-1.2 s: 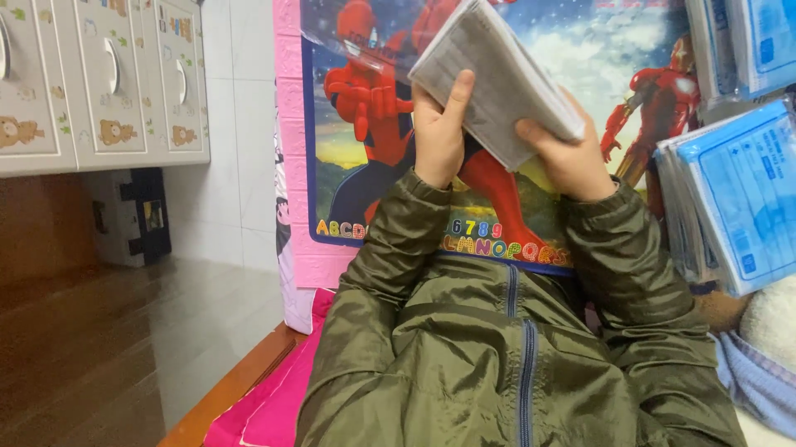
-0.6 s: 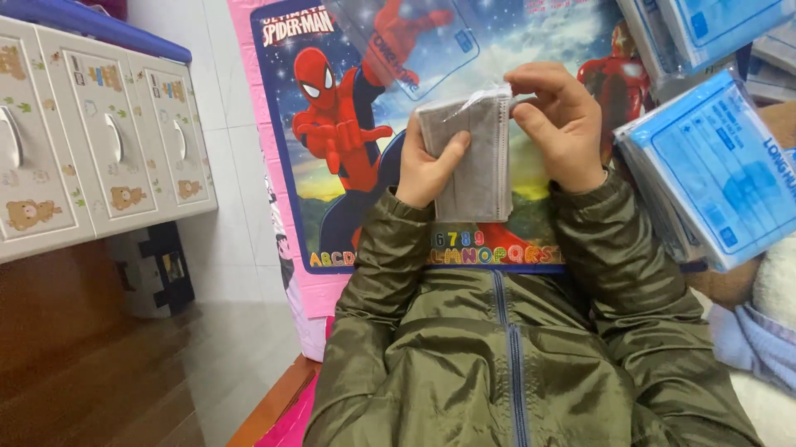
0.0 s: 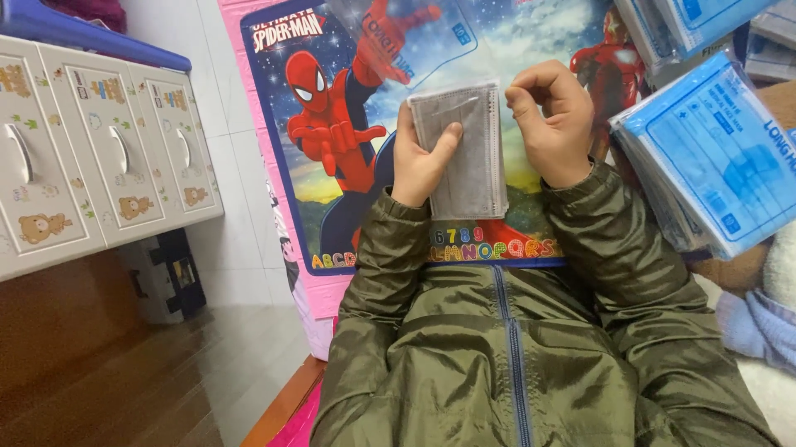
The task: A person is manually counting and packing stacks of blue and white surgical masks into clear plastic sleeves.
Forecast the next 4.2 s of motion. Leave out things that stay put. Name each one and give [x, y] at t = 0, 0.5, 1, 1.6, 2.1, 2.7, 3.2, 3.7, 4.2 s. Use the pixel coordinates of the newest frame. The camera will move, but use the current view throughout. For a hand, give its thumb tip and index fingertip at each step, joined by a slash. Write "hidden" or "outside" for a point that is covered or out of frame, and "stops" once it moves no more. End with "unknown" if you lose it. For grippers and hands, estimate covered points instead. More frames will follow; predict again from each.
stack of grey-white surgical masks: [460, 151] [452, 136] [422, 125] [433, 114] [442, 104] [446, 102] [449, 99] [446, 102] [443, 101]
clear plastic sleeve with blue print: [408, 40] [408, 45] [351, 15] [367, 26] [370, 40] [382, 40] [379, 37] [375, 37] [373, 34]
left hand: [453, 132]/[433, 100] [433, 123]/[419, 102] [402, 111]/[357, 97] [407, 126]/[370, 99] [404, 128]/[390, 95] [408, 131]/[401, 98] [427, 132]/[419, 111] [438, 142]/[402, 100] [424, 142]/[412, 113]
right hand: [510, 93]/[516, 88] [494, 104]/[503, 96] [466, 145]/[462, 101] [475, 120]/[468, 117] [489, 108]/[508, 100] [493, 107]/[509, 101] [498, 103]/[511, 97] [488, 109]/[505, 104] [488, 112]/[507, 106]

